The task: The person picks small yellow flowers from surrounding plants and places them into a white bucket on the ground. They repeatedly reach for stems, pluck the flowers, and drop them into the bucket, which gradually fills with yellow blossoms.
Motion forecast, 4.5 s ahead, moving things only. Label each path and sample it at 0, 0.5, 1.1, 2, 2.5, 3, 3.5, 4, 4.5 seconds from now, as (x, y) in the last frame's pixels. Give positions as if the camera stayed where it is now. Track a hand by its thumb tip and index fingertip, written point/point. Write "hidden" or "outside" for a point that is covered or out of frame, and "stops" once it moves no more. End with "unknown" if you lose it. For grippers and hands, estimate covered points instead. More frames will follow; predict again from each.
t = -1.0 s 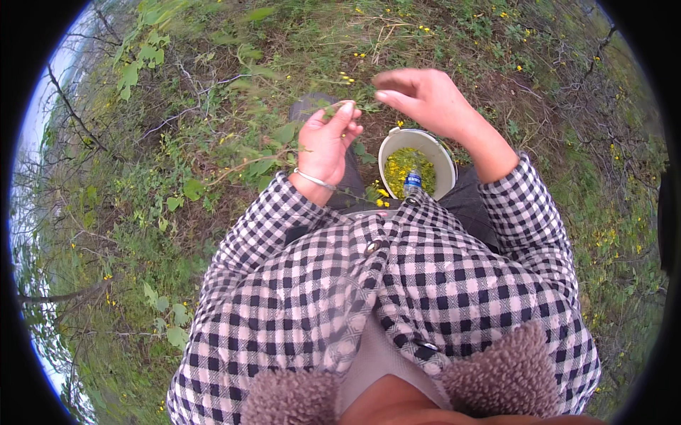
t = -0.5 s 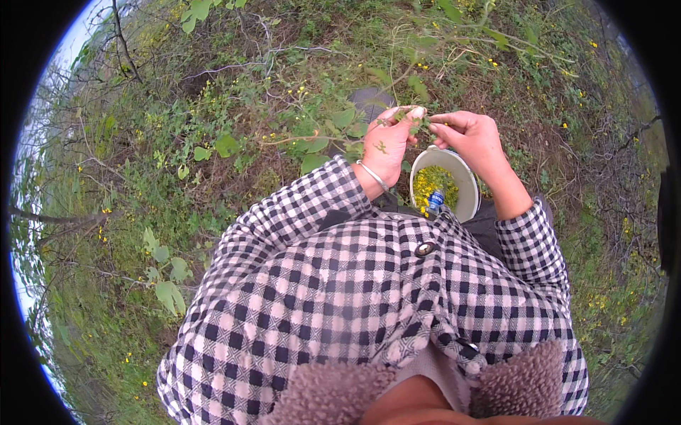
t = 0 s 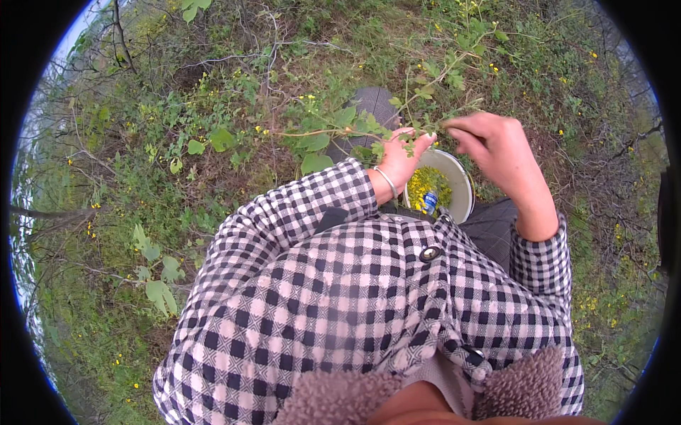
leafy green plant stem: (410, 130) (404, 137) (413, 161) (407, 140) (401, 150) (377, 125) (383, 114) (319, 140) hidden
left hand: (433, 138)/(419, 133) (444, 156)/(429, 156) (447, 193)/(437, 187) (425, 163)/(429, 155) (422, 182)/(419, 177) (396, 143)/(396, 135) (396, 136)/(396, 119) (379, 141)/(341, 90) (253, 384)/(263, 337)
right hand: (463, 137)/(454, 122) (449, 64)/(445, 46) (353, 121)/(341, 118) (448, 164)/(437, 150) (447, 184)/(434, 173) (446, 195)/(438, 187) (436, 199)/(432, 191) (429, 203)/(425, 197) (471, 234)/(467, 226)

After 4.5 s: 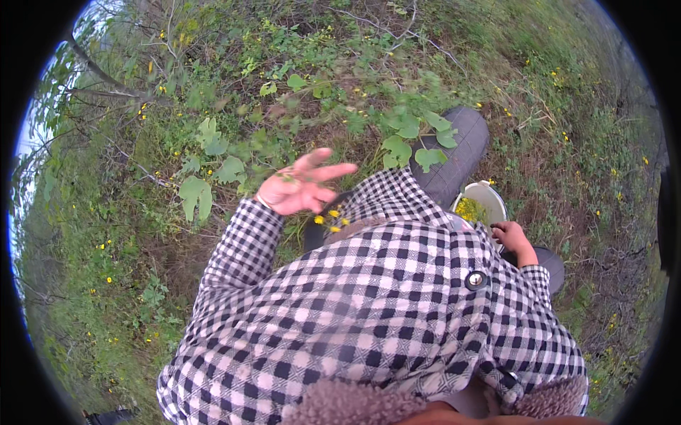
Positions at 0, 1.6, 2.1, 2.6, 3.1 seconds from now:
left hand: (295, 181)/(329, 150) (285, 77)/(282, 66) (279, 50)/(278, 48) (291, 69)/(293, 63) (528, 187)/(542, 181)
right hand: (495, 231)/(493, 226) (493, 228)/(492, 223) (497, 229)/(495, 225) (497, 231)/(496, 229) (510, 220)/(508, 218)

